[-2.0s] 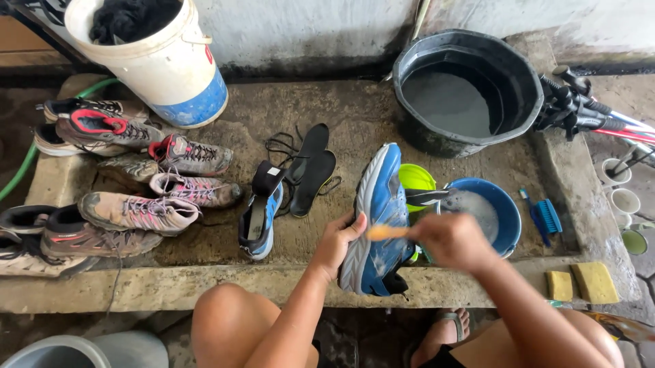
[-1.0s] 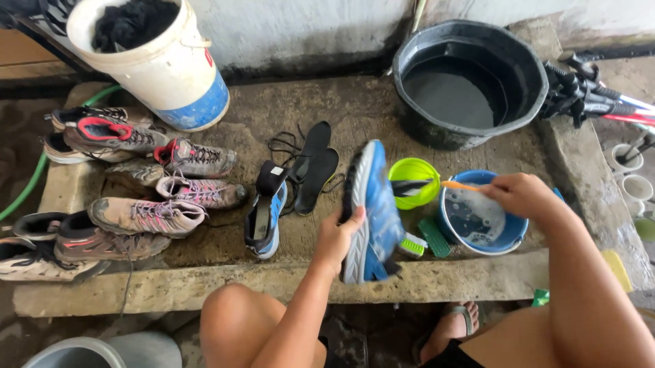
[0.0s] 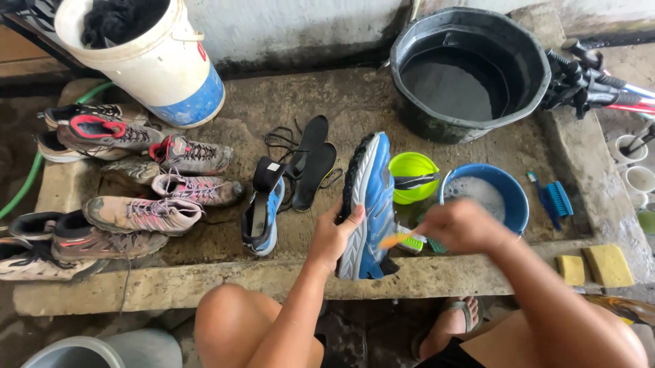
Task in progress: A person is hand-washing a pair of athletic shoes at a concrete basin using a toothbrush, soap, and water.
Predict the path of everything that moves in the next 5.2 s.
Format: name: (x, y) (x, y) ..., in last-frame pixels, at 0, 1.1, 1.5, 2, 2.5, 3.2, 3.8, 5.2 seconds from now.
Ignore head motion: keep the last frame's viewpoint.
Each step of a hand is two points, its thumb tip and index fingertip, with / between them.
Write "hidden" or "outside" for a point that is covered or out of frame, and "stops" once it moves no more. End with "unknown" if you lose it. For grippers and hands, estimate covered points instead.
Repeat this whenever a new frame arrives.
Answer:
blue athletic shoe: (368, 208) (376, 213) (378, 218) (380, 224) (380, 228) (377, 219) stops
orange toothbrush: (403, 237) (392, 247) (399, 224) (418, 197) (408, 207) (401, 217) (386, 234) (385, 244)
left hand: (362, 207)/(352, 197) (375, 209)/(367, 199) (382, 211)/(367, 200) (375, 212)/(368, 203) (374, 215)/(369, 207) (364, 212)/(367, 207) (364, 210)/(369, 206) (362, 208)/(364, 203)
right hand: (414, 230)/(425, 234) (402, 241)/(421, 244) (416, 218)/(423, 224) (435, 194)/(436, 200) (428, 204)/(426, 208) (419, 214)/(420, 219) (399, 231)/(413, 237) (401, 241)/(412, 245)

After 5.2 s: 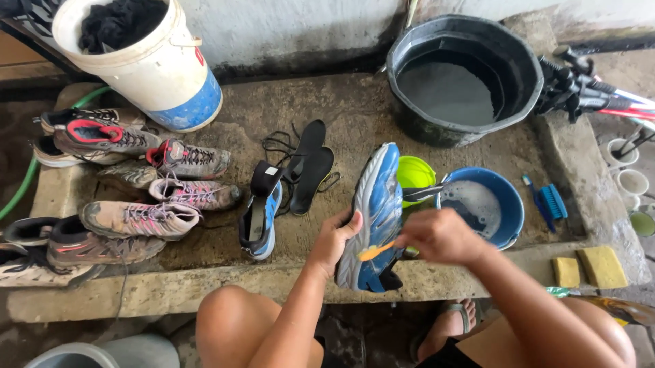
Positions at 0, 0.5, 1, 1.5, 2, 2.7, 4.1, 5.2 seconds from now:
blue athletic shoe: (372, 219) (349, 211) (363, 209) (370, 214) (373, 215) (367, 209) (386, 235) (387, 238)
orange toothbrush: (383, 247) (468, 232) (385, 240) (399, 227) (379, 267) (382, 258) (407, 207) (436, 180)
left hand: (360, 211)/(362, 207) (344, 205)/(334, 197) (356, 199)/(345, 191) (367, 207)/(356, 201) (369, 212)/(348, 204) (359, 206)/(351, 198) (381, 225)/(375, 211) (380, 229)/(381, 214)
right hand: (399, 244)/(409, 248) (483, 235)/(482, 234) (402, 235)/(405, 231) (408, 221)/(425, 223) (385, 260)/(409, 257) (394, 253)/(415, 256) (425, 202)/(429, 209) (449, 181)/(454, 196)

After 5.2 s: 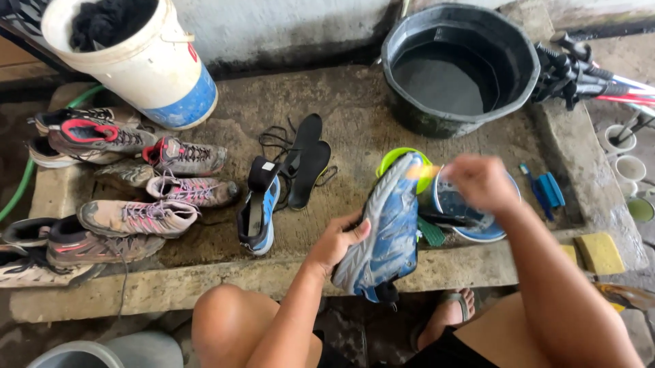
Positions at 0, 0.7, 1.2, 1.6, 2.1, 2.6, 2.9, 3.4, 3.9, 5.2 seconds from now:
blue athletic shoe: (383, 229) (384, 229) (387, 233) (385, 230) (382, 230) (379, 219) (371, 213) (359, 200) (358, 201) (342, 196)
orange toothbrush: (431, 171) (444, 166) (419, 198) (420, 192) (436, 178) (391, 234) (398, 221) (378, 252) (393, 223) (390, 235)
left hand: (375, 221)/(376, 206) (374, 224)/(376, 206) (379, 229)/(385, 216) (381, 224)/(382, 210) (379, 220)/(372, 207) (382, 214)/(363, 200) (375, 208)/(357, 198) (353, 202)/(342, 194) (352, 198)/(344, 194) (327, 187)/(328, 191)
right hand: (443, 171)/(449, 186) (458, 166)/(466, 181) (425, 190)/(433, 199) (434, 184)/(441, 191) (452, 173)/(467, 179) (408, 223)/(420, 227) (412, 213)/(425, 216) (386, 243)/(404, 241) (404, 214)/(422, 214) (397, 224)/(413, 226)

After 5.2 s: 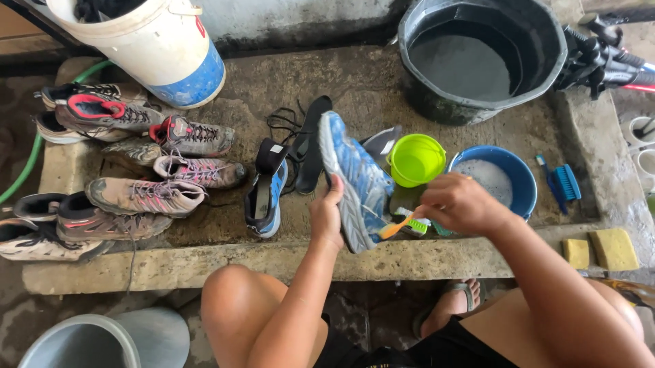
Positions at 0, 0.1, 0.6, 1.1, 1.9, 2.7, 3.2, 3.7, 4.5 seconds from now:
blue athletic shoe: (354, 182) (351, 183) (362, 187) (369, 189) (367, 186) (383, 196) (393, 207) (395, 212) (399, 219)
orange toothbrush: (402, 224) (404, 221) (392, 235) (406, 209) (402, 215) (423, 182) (410, 219) (435, 170) (438, 167)
left hand: (340, 172)/(340, 176) (335, 172)/(336, 176) (349, 174)/(344, 180) (365, 179)/(359, 178) (351, 179)/(353, 177) (369, 189)/(369, 181) (392, 201)/(383, 188) (390, 203)/(380, 193) (401, 208)/(394, 197)
right hand: (410, 212)/(427, 215) (414, 212)/(428, 213) (395, 223)/(417, 221) (416, 202)/(427, 201) (408, 211)/(423, 216) (438, 178)/(447, 181) (425, 209)/(433, 214) (451, 166)/(460, 175) (454, 167)/(457, 172)

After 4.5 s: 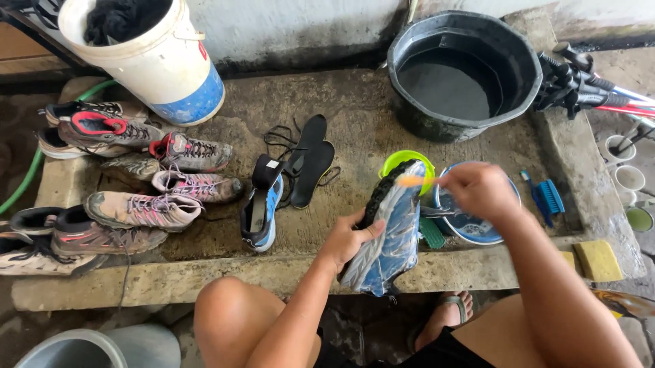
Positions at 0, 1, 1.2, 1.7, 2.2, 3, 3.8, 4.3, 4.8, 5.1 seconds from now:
blue athletic shoe: (388, 229) (380, 224) (389, 220) (381, 225) (348, 208) (330, 199) (330, 194) (332, 197) (336, 199) (347, 205)
orange toothbrush: (425, 181) (444, 162) (423, 165) (408, 179) (464, 216) (378, 215) (372, 217) (397, 205) (385, 212) (399, 177)
left hand: (390, 218)/(383, 208) (372, 216)/(369, 207) (376, 210)/(383, 208) (364, 197)/(370, 235) (336, 192)/(350, 198) (315, 186)/(327, 204) (314, 184)/(317, 198) (312, 182)/(322, 200) (314, 179)/(329, 191) (324, 182)/(338, 203)
right hand: (439, 180)/(442, 186) (456, 168)/(459, 181) (414, 181)/(409, 190) (422, 186)/(425, 186) (480, 225)/(480, 223) (393, 215)/(397, 214) (384, 218)/(394, 219) (410, 203)/(417, 206) (397, 211)/(401, 212) (392, 211)/(389, 200)

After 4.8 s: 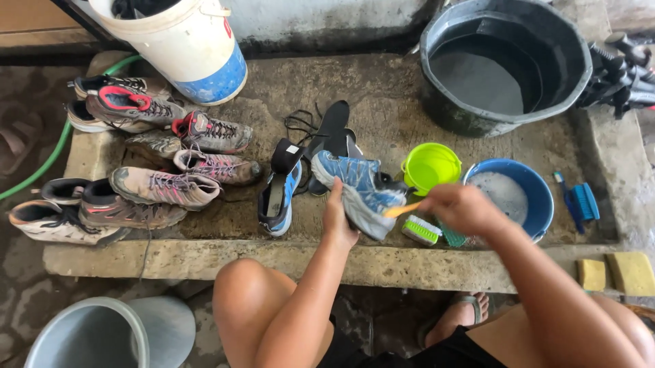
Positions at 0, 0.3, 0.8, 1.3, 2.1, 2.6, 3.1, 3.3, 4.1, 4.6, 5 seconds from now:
blue athletic shoe: (358, 191) (368, 198) (406, 208) (389, 192) (389, 194) (391, 189) (390, 190) (393, 188) (391, 198) (388, 190) (389, 189)
orange toothbrush: (408, 208) (426, 173) (441, 162) (397, 199) (425, 178) (407, 199) (427, 188) (421, 185) (484, 170) (422, 204) (422, 193)
left hand: (337, 169)/(351, 182) (347, 172)/(359, 195) (423, 240)/(385, 182) (403, 211)/(368, 177) (394, 221)/(373, 182) (393, 219)/(384, 185) (388, 218)/(389, 189) (391, 216)/(392, 190) (392, 207)/(364, 185) (396, 207)/(353, 185) (400, 208)/(358, 179)
right hand: (422, 207)/(425, 209) (416, 207)/(413, 196) (421, 188)/(423, 197) (408, 203)/(417, 211) (445, 181)/(444, 180) (425, 202)/(424, 201) (442, 190)/(445, 199) (436, 190)/(440, 198) (497, 174)/(503, 190) (436, 205)/(441, 208) (441, 197)/(439, 193)

